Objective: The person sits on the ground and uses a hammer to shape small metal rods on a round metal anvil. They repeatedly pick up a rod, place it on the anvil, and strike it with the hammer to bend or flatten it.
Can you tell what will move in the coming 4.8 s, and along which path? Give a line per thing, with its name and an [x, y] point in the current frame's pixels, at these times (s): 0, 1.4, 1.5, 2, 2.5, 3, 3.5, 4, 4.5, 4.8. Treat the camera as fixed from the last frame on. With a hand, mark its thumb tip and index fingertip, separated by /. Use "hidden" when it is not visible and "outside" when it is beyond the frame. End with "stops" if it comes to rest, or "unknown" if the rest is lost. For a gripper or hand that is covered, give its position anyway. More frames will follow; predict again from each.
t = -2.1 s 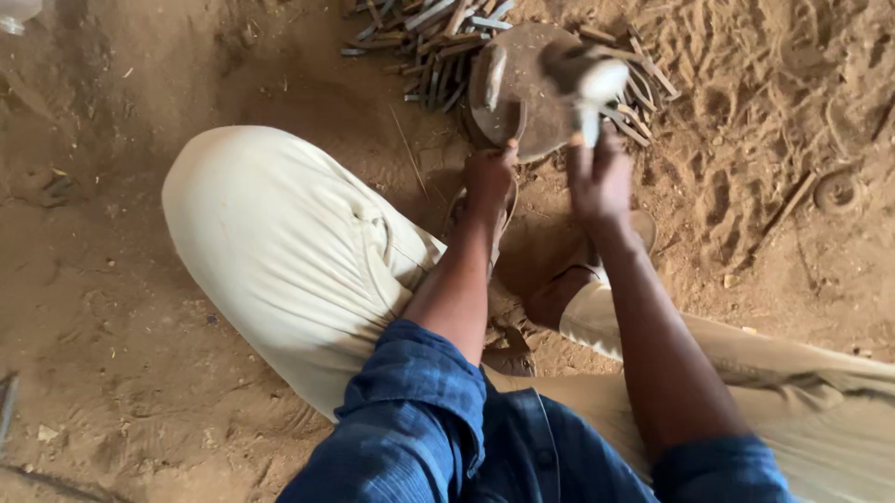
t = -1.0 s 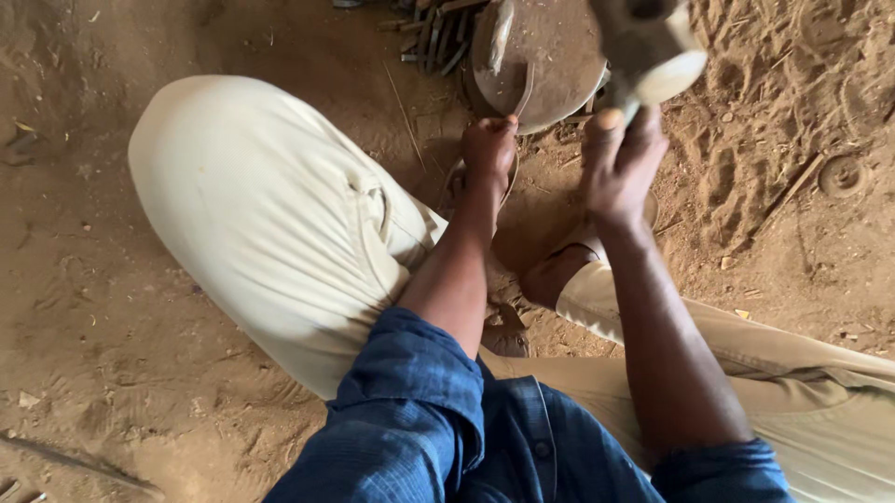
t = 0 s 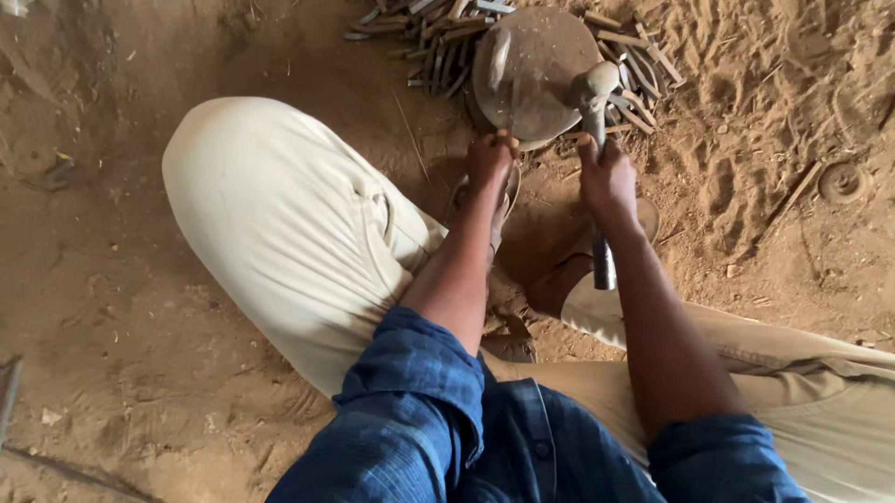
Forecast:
steel-handled hammer: [593, 123] [660, 67] [742, 56] [607, 74] [565, 103] [577, 136] [560, 132] [564, 134] stops
short metal rod: [512, 112] [533, 108] [540, 96] [521, 111] [507, 98] hidden hidden hidden hidden hidden
left hand: [503, 134]/[512, 149] [529, 120]/[523, 137] [534, 117]/[529, 136] [517, 129]/[511, 147] [503, 141]/[498, 158] outside/[447, 18] [666, 10]/[661, 15] [653, 79]/[672, 75] [647, 10]/[642, 4] outside
right hand: [586, 139]/[591, 161] [640, 94]/[622, 86] [673, 104]/[654, 86] [592, 109]/[588, 129] [558, 154]/[567, 170] [571, 156]/[571, 174] [551, 149]/[562, 160] [673, 195]/[673, 206] [661, 190]/[651, 205] [577, 166]/[568, 174]

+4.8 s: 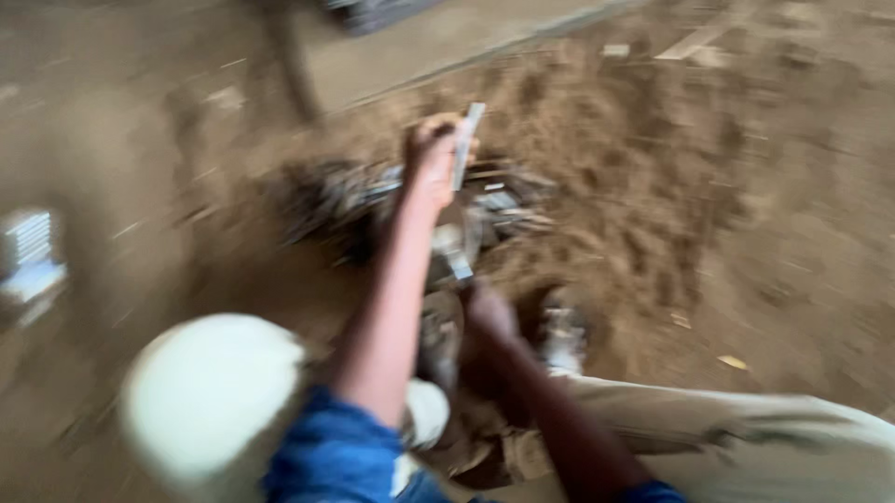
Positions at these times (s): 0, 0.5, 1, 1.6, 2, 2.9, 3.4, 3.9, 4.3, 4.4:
steel-handled hammer: [457, 261] [453, 270] [458, 264] [457, 261] [467, 216] [439, 245] [432, 236] [456, 248] stops
short metal rod: [467, 144] [411, 245] [418, 244] [409, 239] [407, 243] [405, 247] [402, 242] [401, 242] [398, 253] [391, 247]
left hand: [464, 131]/[459, 121] [395, 253]/[394, 235] [398, 269]/[393, 250] [401, 258]/[393, 257] [403, 261]/[396, 263] [398, 256]/[390, 254] [401, 262]/[393, 261] [392, 256]/[387, 260] [382, 252]/[375, 259] [374, 240]/[366, 247]
right hand: [473, 284]/[471, 290] [446, 287]/[458, 301] [452, 280]/[462, 296] [455, 278]/[457, 292] [450, 263]/[446, 261] [443, 262]/[456, 272] [443, 253]/[454, 259] [459, 267]/[466, 283] stops

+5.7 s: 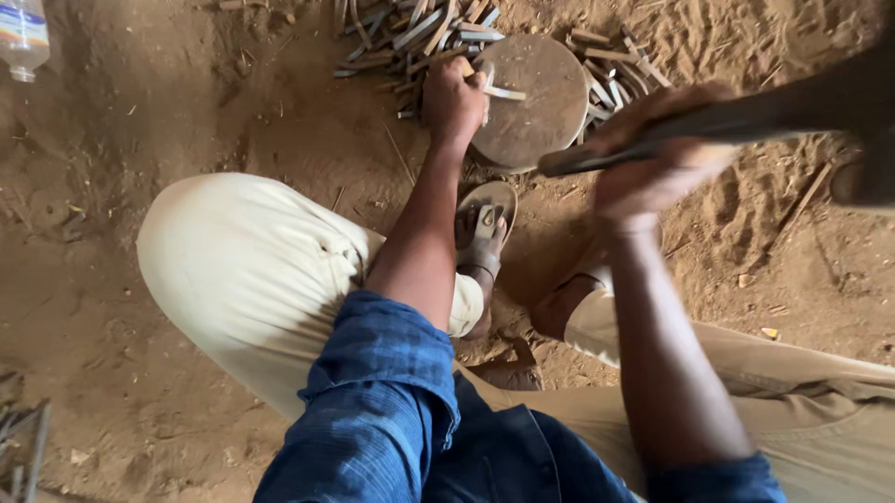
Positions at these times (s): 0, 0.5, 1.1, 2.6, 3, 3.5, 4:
steel-handled hammer: [762, 117] [555, 130] [566, 128] [561, 125] [562, 117] [567, 121] [545, 118]
short metal rod: [501, 92] [492, 92] [493, 88] [493, 81] [501, 126] stops
left hand: [480, 73]/[470, 80] [476, 65]/[458, 76] [474, 68]/[462, 75] [475, 59]/[451, 83] [490, 141]/[487, 162] [498, 153]/[505, 167] [499, 149]/[496, 168]
right hand: [638, 114]/[606, 93] [549, 153]/[552, 168] [555, 147]/[552, 170] [554, 142]/[550, 173] [555, 139]/[551, 168] [560, 150]/[554, 168] [551, 141]/[545, 160]

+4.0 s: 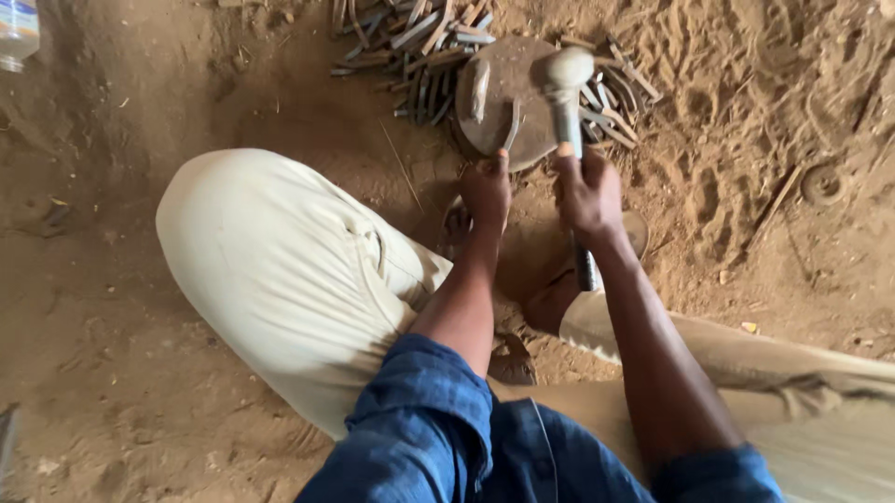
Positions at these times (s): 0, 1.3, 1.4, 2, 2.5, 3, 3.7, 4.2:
steel-handled hammer: [566, 115] [574, 129] [576, 137] [561, 129] [552, 111] [558, 163] stops
short metal rod: [513, 129] [507, 114] [521, 97] hidden hidden hidden hidden hidden
left hand: [507, 146]/[502, 166] [509, 134]/[506, 157] [514, 119]/[506, 139] [471, 46]/[443, 31] [503, 30]/[484, 4] [568, 61]/[547, 36] [518, 82]/[504, 58] [526, 79]/[512, 53]
right hand: [569, 138]/[559, 158] [566, 152]/[574, 174] [568, 158]/[569, 180] [545, 152]/[556, 171] [550, 140]/[572, 135] [608, 77]/[617, 71] [620, 114]/[615, 104] [578, 104]/[573, 117]

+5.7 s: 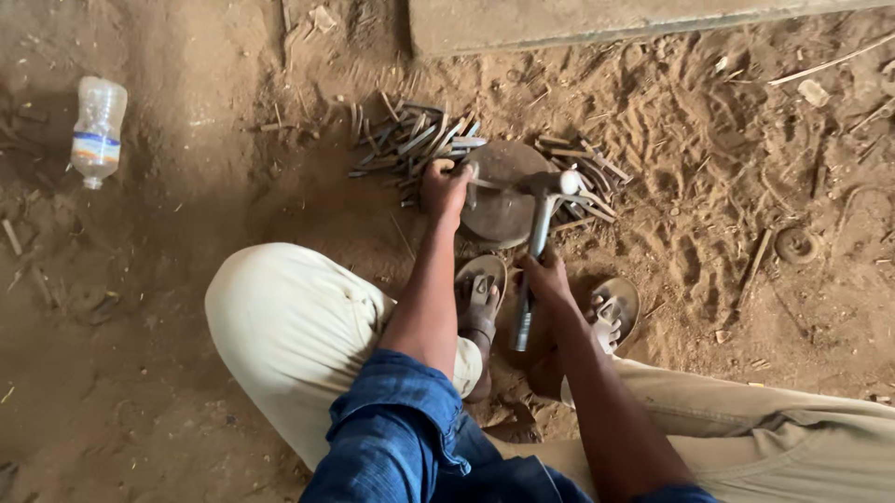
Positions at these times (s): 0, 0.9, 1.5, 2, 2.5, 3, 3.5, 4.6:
steel-handled hammer: [543, 224] [560, 169] [597, 163] [551, 184] [577, 159] [537, 205] [538, 202] [561, 172]
left hand: [468, 167]/[453, 167] [465, 162]/[459, 174] [467, 160]/[460, 173] [463, 167]/[447, 176] [470, 160]/[463, 171] [467, 157]/[459, 171] [453, 152]/[444, 177] [466, 155]/[457, 170]
right hand: [520, 251]/[530, 239] [550, 203]/[547, 194] [576, 197]/[570, 185] [537, 223]/[540, 235] [560, 197]/[556, 190] [531, 224]/[536, 231] [533, 221]/[535, 237] [550, 201]/[545, 206]

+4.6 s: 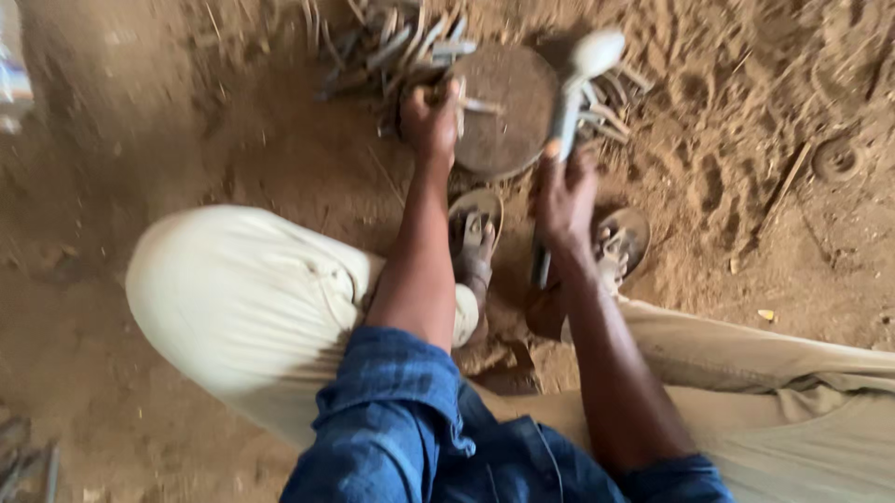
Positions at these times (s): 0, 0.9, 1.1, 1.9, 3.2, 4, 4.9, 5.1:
steel-handled hammer: [569, 106] [444, 174] [463, 142] [520, 210] [520, 210] [522, 174] [535, 157] [584, 127]
short metal rod: [477, 105] [346, 115] hidden hidden hidden hidden hidden hidden
short metal rod: hidden hidden hidden hidden [464, 86] [452, 114] [472, 127] [473, 123]
left hand: [457, 83]/[447, 102] [571, 39]/[553, 44] [663, 3]/[638, 2] outside [407, 109]/[409, 16] [439, 113]/[432, 112] [447, 111]/[446, 113] [458, 106]/[446, 115]
right hand: [555, 144]/[549, 148] [441, 210]/[453, 216] [459, 181]/[473, 186] [600, 143]/[600, 148] [500, 120]/[486, 121] [522, 207]/[548, 193] [528, 173]/[531, 167] [557, 164]/[556, 159]

